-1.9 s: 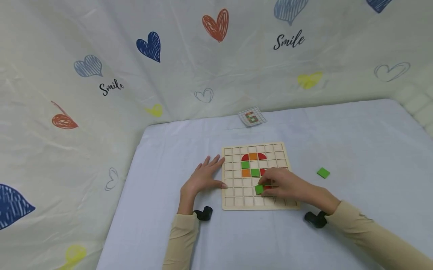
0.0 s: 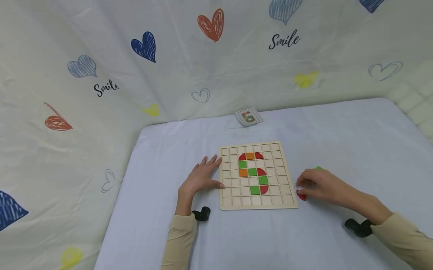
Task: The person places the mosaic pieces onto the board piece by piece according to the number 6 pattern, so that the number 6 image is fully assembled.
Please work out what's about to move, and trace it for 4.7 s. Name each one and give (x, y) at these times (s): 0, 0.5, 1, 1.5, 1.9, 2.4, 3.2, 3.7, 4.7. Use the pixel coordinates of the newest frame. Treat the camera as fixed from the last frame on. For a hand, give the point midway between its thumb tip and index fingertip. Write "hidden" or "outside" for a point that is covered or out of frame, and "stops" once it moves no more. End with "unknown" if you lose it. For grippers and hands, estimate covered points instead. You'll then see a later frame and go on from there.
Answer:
red quarter-circle tile: (302, 195) (299, 193) (300, 190) (292, 184) (281, 180) (263, 182) (245, 189) stops
right hand: (305, 192) (304, 196) (305, 193) (297, 187) (284, 183) (267, 184) (249, 188) (248, 193) (263, 188)

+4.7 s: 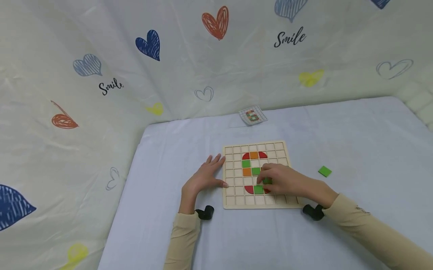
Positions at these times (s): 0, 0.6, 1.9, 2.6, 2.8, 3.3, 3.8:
green square tile: (325, 171) (325, 171) (324, 171) (318, 170) (313, 170) (303, 170) (288, 170)
right hand: (267, 188) (292, 181) (329, 175) (323, 173) (319, 173) (309, 172) (293, 173)

